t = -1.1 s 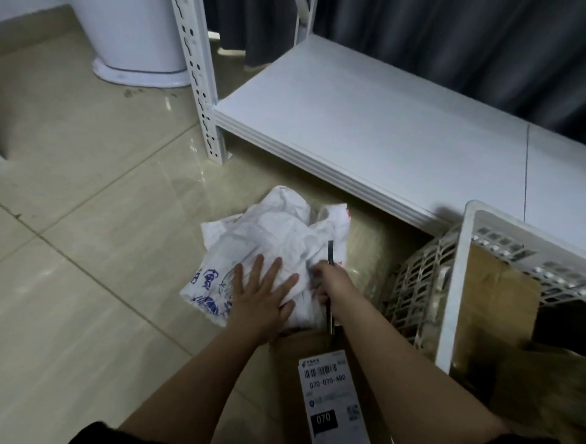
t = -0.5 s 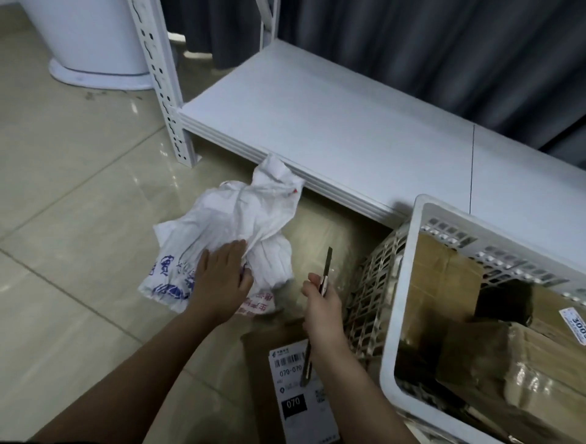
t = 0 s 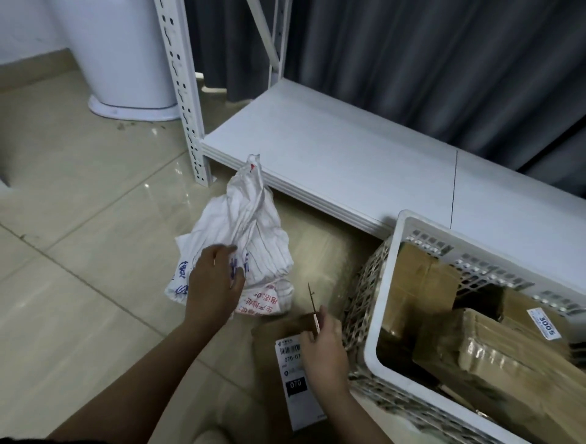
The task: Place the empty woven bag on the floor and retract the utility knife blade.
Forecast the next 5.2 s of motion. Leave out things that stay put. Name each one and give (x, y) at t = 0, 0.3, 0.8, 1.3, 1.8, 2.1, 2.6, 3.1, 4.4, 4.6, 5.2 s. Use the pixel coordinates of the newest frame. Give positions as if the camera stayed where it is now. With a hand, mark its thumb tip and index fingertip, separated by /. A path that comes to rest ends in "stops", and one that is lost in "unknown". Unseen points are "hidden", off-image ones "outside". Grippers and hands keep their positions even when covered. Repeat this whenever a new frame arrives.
cardboard box with 070 shipping label: (293, 380) (295, 382) (272, 371) (472, 242) (492, 279) (500, 284) (480, 278) stops
metal utility knife: (316, 320) (323, 361) (326, 364) outside outside outside outside outside outside outside outside
left hand: (239, 269)/(232, 250) (279, 379)/(240, 377) (270, 385)/(260, 379) (539, 224)/(522, 168) (559, 286)/(579, 253) outside outside outside outside outside outside
right hand: (305, 325)/(321, 301) (311, 362)/(338, 336) (305, 367)/(324, 343) (585, 313)/(567, 297) outside outside outside outside outside outside outside

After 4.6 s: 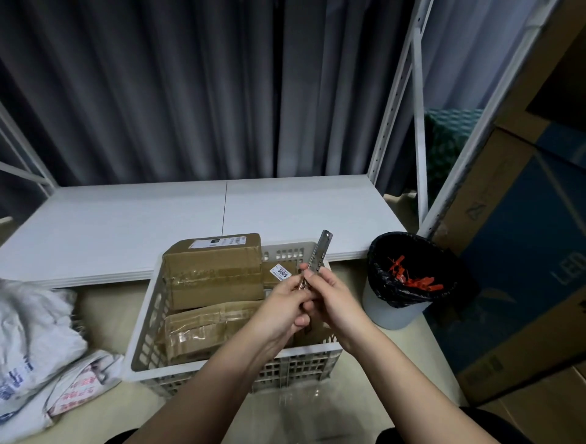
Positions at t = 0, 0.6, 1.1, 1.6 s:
metal utility knife: (315, 264) (337, 274) (351, 245) (343, 240)
left hand: (314, 293)/(322, 275) (335, 295)/(331, 275) (356, 262)/(352, 250) (342, 245)/(334, 232)
right hand: (301, 271)/(294, 267) (324, 277)/(327, 286) (352, 249)/(349, 254) (344, 242)/(341, 249)

